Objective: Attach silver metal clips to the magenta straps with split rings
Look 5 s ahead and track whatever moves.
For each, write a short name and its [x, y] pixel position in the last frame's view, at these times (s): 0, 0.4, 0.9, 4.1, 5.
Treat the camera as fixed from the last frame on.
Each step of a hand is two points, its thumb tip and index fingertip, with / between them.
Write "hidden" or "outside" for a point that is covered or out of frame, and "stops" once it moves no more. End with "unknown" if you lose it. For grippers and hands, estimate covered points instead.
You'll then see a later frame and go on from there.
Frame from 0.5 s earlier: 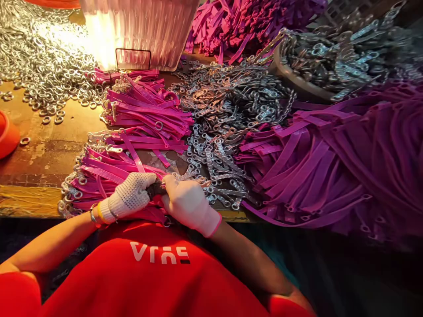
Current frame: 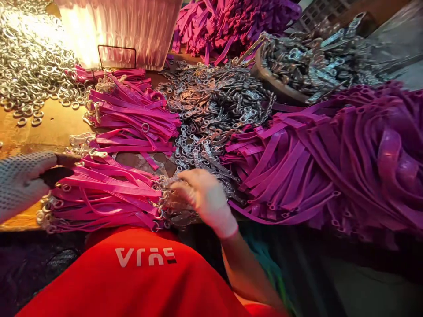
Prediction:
handful of silver split rings: hidden [121, 203] [132, 201] hidden [128, 207]
right hand: [173, 183]/[179, 182] [189, 157]/[188, 153] [148, 189]/[141, 175] [182, 173]/[188, 173] [145, 190]/[140, 181]

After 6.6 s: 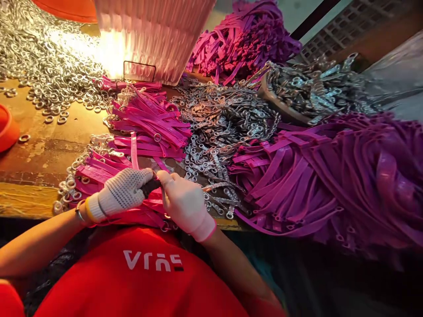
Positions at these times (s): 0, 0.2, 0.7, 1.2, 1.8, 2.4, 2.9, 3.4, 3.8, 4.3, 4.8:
magenta strap: [134, 157] [131, 158] [132, 157] [135, 174] hidden hidden hidden hidden hidden hidden hidden
magenta strap: hidden hidden hidden hidden hidden hidden [152, 129] [153, 137] [144, 157] [140, 159] [129, 175]
silver metal clip: [213, 187] [196, 187] [198, 186] [189, 187] hidden hidden hidden hidden hidden hidden hidden
silver metal clip: hidden hidden hidden hidden [176, 172] [161, 183] [187, 177] [179, 170] [165, 183] [190, 188] [182, 185]
left hand: [151, 184]/[150, 189] [148, 192]/[152, 193] [149, 190]/[150, 196] [114, 172]/[117, 169] [152, 174]/[153, 179] [158, 179]/[151, 186] [179, 142]/[183, 143] [179, 154]/[168, 164] [156, 194]/[157, 195] [151, 191]/[151, 198] [108, 171]/[107, 163]
right hand: [163, 184]/[159, 178] [162, 187]/[155, 178] [155, 193]/[161, 190] [205, 178]/[207, 175] [181, 171]/[176, 163] [157, 188]/[155, 186] [198, 174]/[189, 168] [182, 172]/[173, 164] [167, 186]/[163, 180] [160, 195]/[161, 191] [176, 192]/[180, 191]

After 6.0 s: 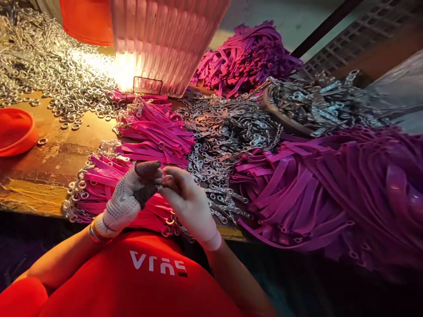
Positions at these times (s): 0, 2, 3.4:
silver metal clip: [165, 180] [199, 171] [206, 194]
right hand: [164, 189]/[165, 171] [199, 175]/[193, 166] [166, 196]/[169, 193]

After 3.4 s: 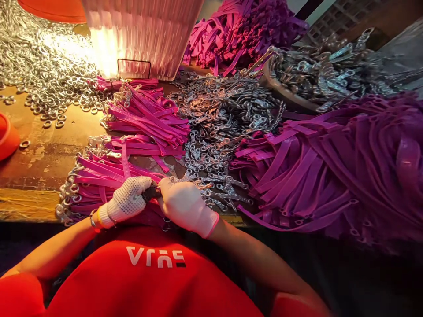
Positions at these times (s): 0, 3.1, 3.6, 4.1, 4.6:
silver metal clip: hidden hidden hidden [217, 193] [212, 168]
handful of silver split rings: hidden hidden hidden [84, 142] [145, 202]
right hand: [161, 192]/[164, 189] [238, 175]/[233, 172] [215, 173]/[214, 169] [222, 196]/[216, 190] [211, 169]/[206, 164]

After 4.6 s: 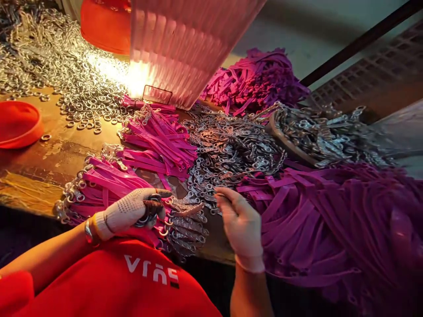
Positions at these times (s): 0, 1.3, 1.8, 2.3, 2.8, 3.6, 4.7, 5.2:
magenta strap: hidden hidden hidden hidden hidden [143, 159] [152, 177] [132, 165]
silver metal clip: [215, 197] hidden [203, 224] [177, 205] [184, 191] [158, 194] hidden [195, 208]
handful of silver split rings: [147, 216] [128, 234] [140, 230] hidden hidden [133, 190] hidden hidden
left hand: [167, 206]/[173, 198] [152, 227]/[146, 233] [161, 219]/[153, 228] unknown
right hand: [214, 198]/[210, 192] [157, 222]/[144, 211] [161, 223]/[161, 229] [175, 207]/[172, 215] [184, 198]/[181, 186] [157, 199]/[150, 188] unknown

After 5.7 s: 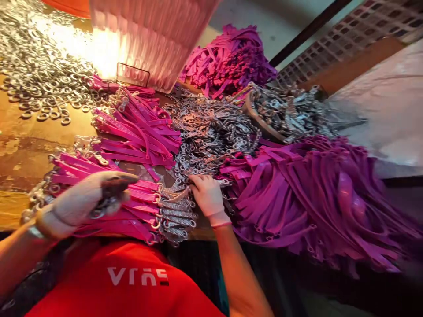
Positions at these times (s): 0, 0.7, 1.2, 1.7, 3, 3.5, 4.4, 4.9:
magenta strap: hidden hidden hidden [134, 138] [130, 168] [134, 167] [112, 178] hidden
silver metal clip: hidden [160, 180] [148, 187] [174, 178] [193, 209] [182, 198] [180, 195] hidden
silver metal clip: hidden hidden hidden hidden hidden hidden [219, 199] [167, 190]
handful of silver split rings: hidden [129, 206] [133, 205] hidden hidden hidden [133, 208] [144, 213]
right hand: [194, 184]/[190, 180] [157, 183]/[153, 173] [152, 188]/[147, 189] [171, 180]/[163, 184] [159, 193]/[153, 184] [153, 204]/[155, 200] [198, 193]/[196, 191] [157, 191]/[155, 181]

